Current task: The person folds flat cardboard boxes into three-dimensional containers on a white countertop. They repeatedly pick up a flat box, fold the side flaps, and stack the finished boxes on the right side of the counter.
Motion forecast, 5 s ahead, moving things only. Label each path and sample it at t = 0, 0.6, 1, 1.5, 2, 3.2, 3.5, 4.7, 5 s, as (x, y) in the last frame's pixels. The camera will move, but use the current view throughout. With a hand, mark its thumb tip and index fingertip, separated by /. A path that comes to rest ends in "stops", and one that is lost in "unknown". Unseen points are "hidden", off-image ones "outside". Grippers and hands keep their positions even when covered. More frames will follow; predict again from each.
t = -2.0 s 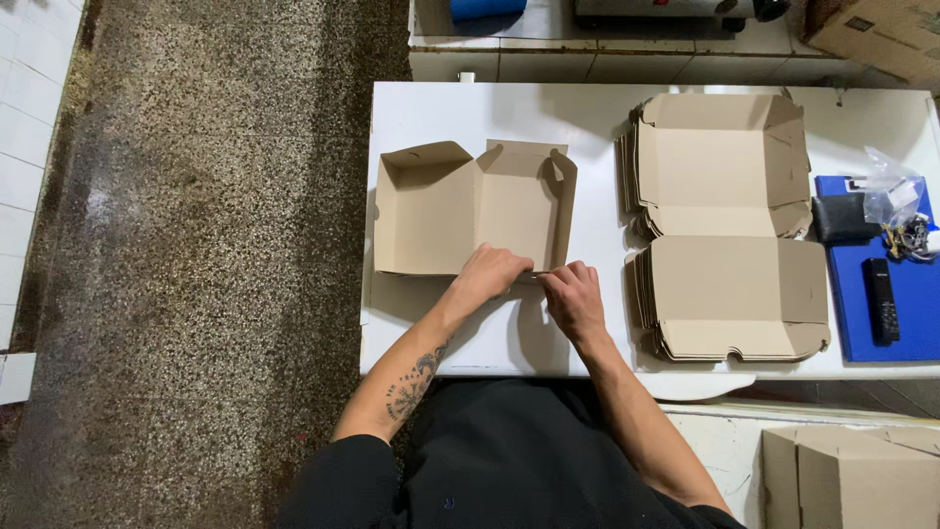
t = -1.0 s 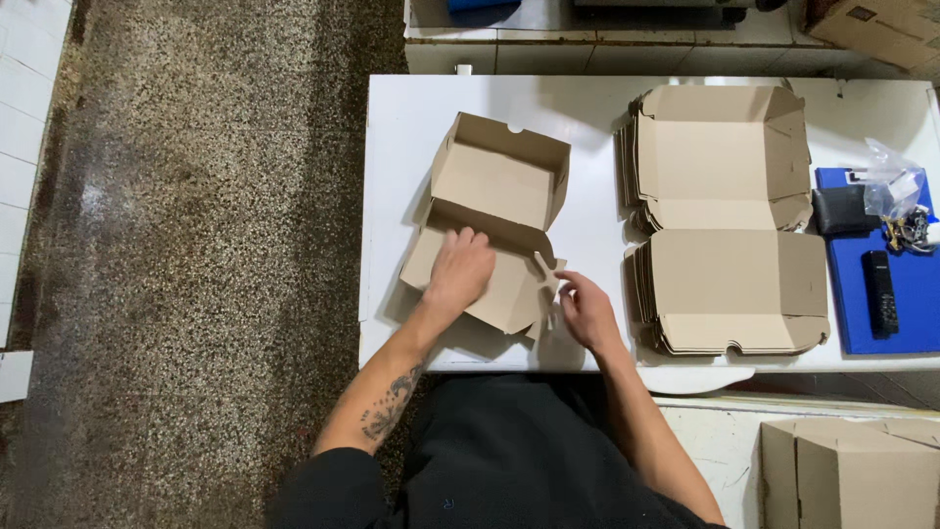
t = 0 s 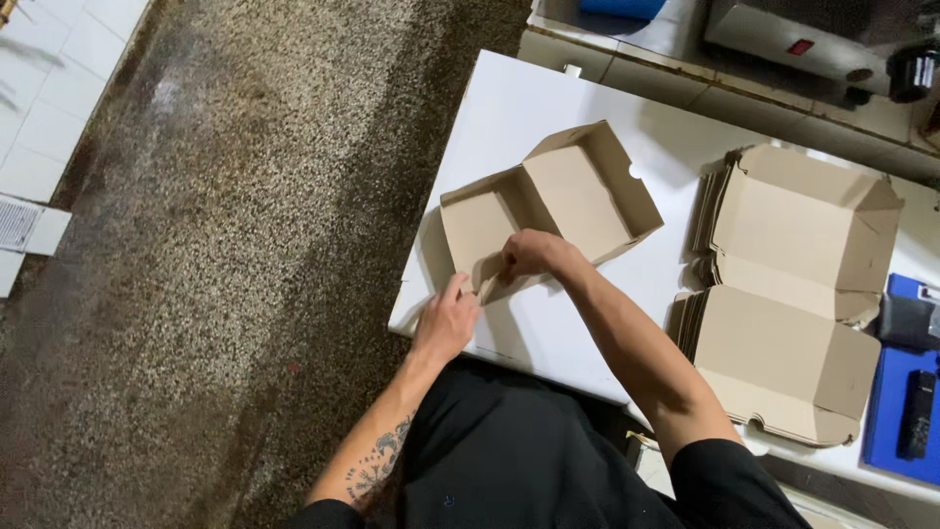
brown cardboard clamshell box: (546, 206) (554, 216) (562, 216) (558, 217) (562, 218) stops
left hand: (479, 307)/(469, 305) (469, 289)/(463, 254) (470, 287)/(471, 280) (457, 272)/(457, 277) (483, 281)/(478, 284) (520, 281)/(518, 283) (520, 281)/(520, 280) (525, 289)/(527, 286) (545, 301)/(549, 290)
right hand: (507, 288)/(503, 278) (500, 257)/(507, 240) (526, 252)/(512, 237) (515, 276)/(515, 279) (505, 275)/(503, 275) (566, 283)/(567, 283) (559, 282)/(562, 284) (550, 291)/(547, 292) (568, 293)/(570, 299)

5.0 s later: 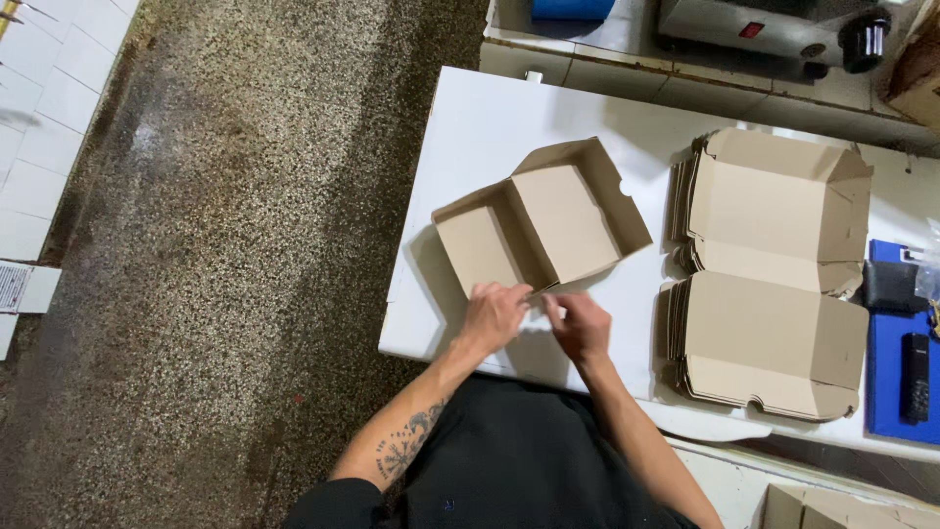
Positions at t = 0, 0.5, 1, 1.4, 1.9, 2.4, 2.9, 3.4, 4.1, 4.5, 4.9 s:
brown cardboard clamshell box: (539, 223) (538, 227) (547, 240) (531, 292) (533, 293) (570, 294) (852, 476) outside outside outside outside
left hand: (526, 308)/(529, 296) (489, 197)/(475, 181) (488, 229)/(497, 185) (461, 266)/(488, 256) (483, 286)/(459, 279) (523, 314)/(501, 283) (745, 389)/(745, 365) outside outside (702, 414)/(694, 411) (608, 342)/(605, 345)
right hand: (547, 297)/(549, 302) (606, 205)/(618, 208) (606, 259)/(624, 222) (607, 307)/(587, 273) (625, 308)/(626, 302) (614, 334)/(625, 311) outside outside outside outside (703, 346)/(724, 345)

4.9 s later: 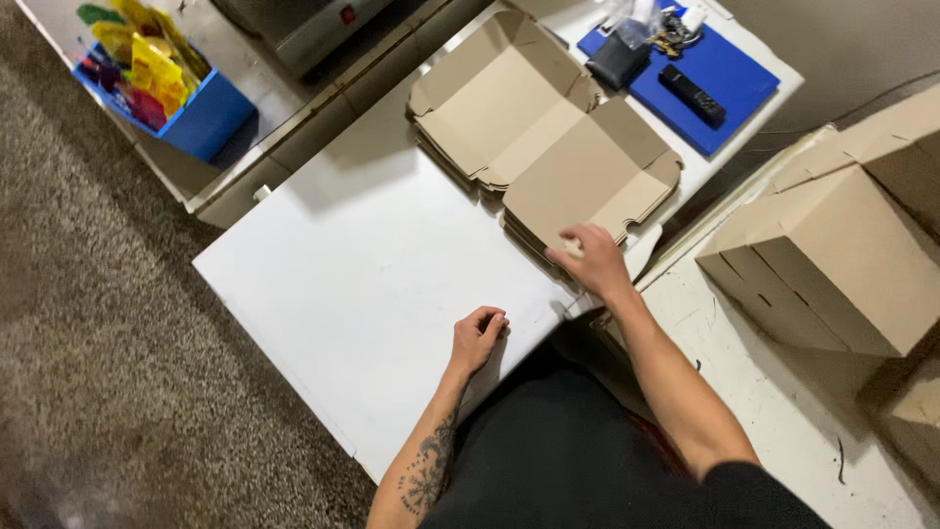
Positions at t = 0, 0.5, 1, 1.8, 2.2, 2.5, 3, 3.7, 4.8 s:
brown cardboard clamshell box: (546, 138) (547, 132) (549, 132) (348, 307) (353, 310) (361, 310) (358, 314) (393, 332) (364, 320)
left hand: (501, 314)/(505, 315) (503, 309)/(505, 308) (503, 306)/(504, 305) (433, 376)/(427, 371) (418, 343)/(416, 332) (423, 327)/(421, 325) (432, 327)/(432, 319) (420, 248)/(403, 266) (440, 246)/(421, 267)
right hand: (550, 253)/(560, 236) (538, 217)/(534, 214) (553, 207)/(548, 202) (439, 317)/(426, 318) (491, 307)/(466, 291) (478, 279)/(478, 277) (464, 287)/(466, 289) (452, 219)/(443, 223) (473, 265)/(469, 263)

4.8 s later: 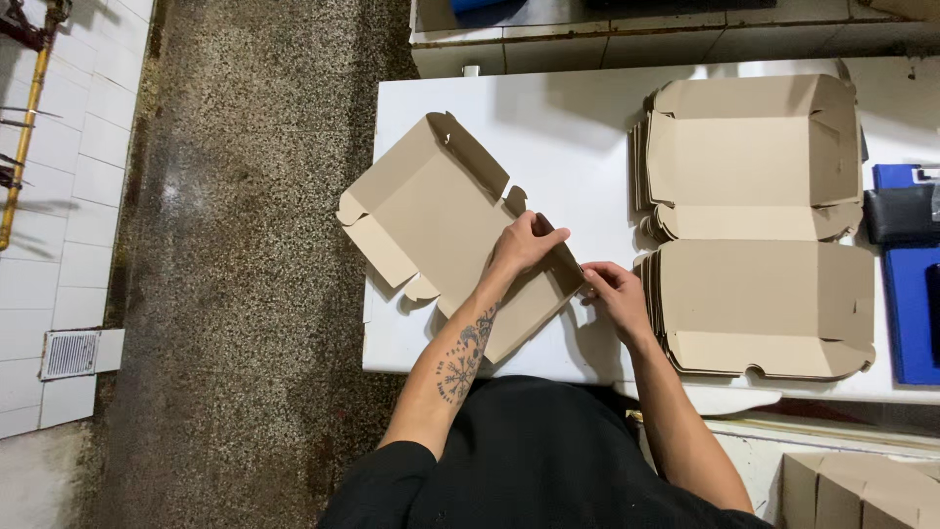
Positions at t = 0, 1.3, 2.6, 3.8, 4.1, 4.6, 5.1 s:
brown cardboard clamshell box: (460, 235) (470, 214) (498, 205) (448, 237) stops
left hand: (572, 232)/(540, 235) (465, 276)/(461, 276) (520, 267)/(523, 273) (363, 309)/(383, 305) (383, 332)/(383, 324) (373, 329)/(373, 331) (377, 326)/(376, 327)
right hand: (583, 271)/(580, 267) (545, 276)/(543, 274) (567, 281)/(561, 280) (503, 325)/(488, 286) (452, 355)/(420, 323) (427, 298)/(436, 294) (418, 301)/(423, 294)

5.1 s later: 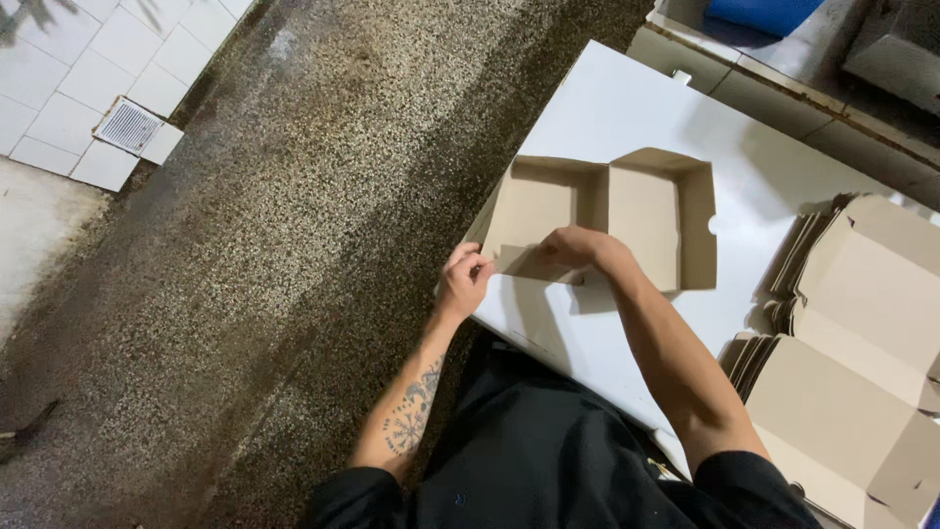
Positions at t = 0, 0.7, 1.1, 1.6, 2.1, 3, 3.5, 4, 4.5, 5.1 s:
brown cardboard clamshell box: (602, 222) (637, 232) (651, 236) (652, 240) (654, 242) (658, 240) (657, 242) (664, 231) (670, 237) (659, 244)
left hand: (489, 265)/(486, 265) (525, 275)/(535, 250) (544, 286)/(548, 283) (556, 276)/(556, 272) (556, 284)/(556, 280) (569, 289)/(576, 283) (567, 290)/(573, 286) (576, 295)/(582, 292) (546, 244)/(549, 240) (601, 216)/(606, 143)
right hand: (538, 264)/(540, 259) (591, 287)/(584, 262) (629, 304)/(621, 300) (630, 312)/(624, 306) (625, 301)/(623, 294) (627, 296)/(633, 300) (621, 301)/(625, 300) (631, 300)/(628, 299) (769, 273)/(742, 283) (712, 281)/(767, 230)

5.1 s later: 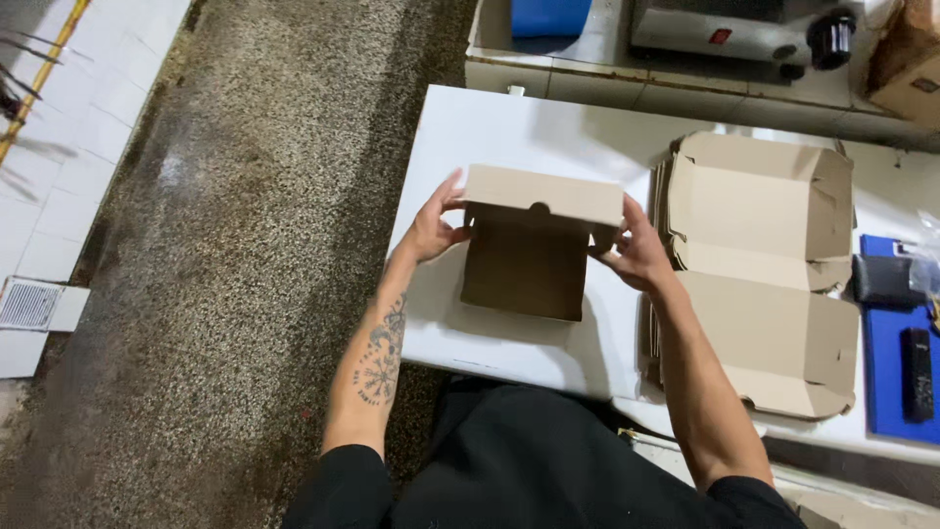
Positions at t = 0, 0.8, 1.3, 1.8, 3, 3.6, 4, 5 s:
brown cardboard clamshell box: (535, 238) (534, 282) (541, 279) (544, 297) outside outside outside outside
left hand: (477, 232)/(457, 171) (463, 262)/(461, 257) (492, 260)/(471, 263) (489, 291)/(477, 278) (809, 471)/(838, 452) outside outside/(905, 519) (453, 285)/(475, 299)
right hand: (591, 253)/(613, 195) (619, 300)/(617, 288) (611, 279)/(606, 283) (600, 312)/(603, 308) outside outside outside (662, 319)/(679, 322)

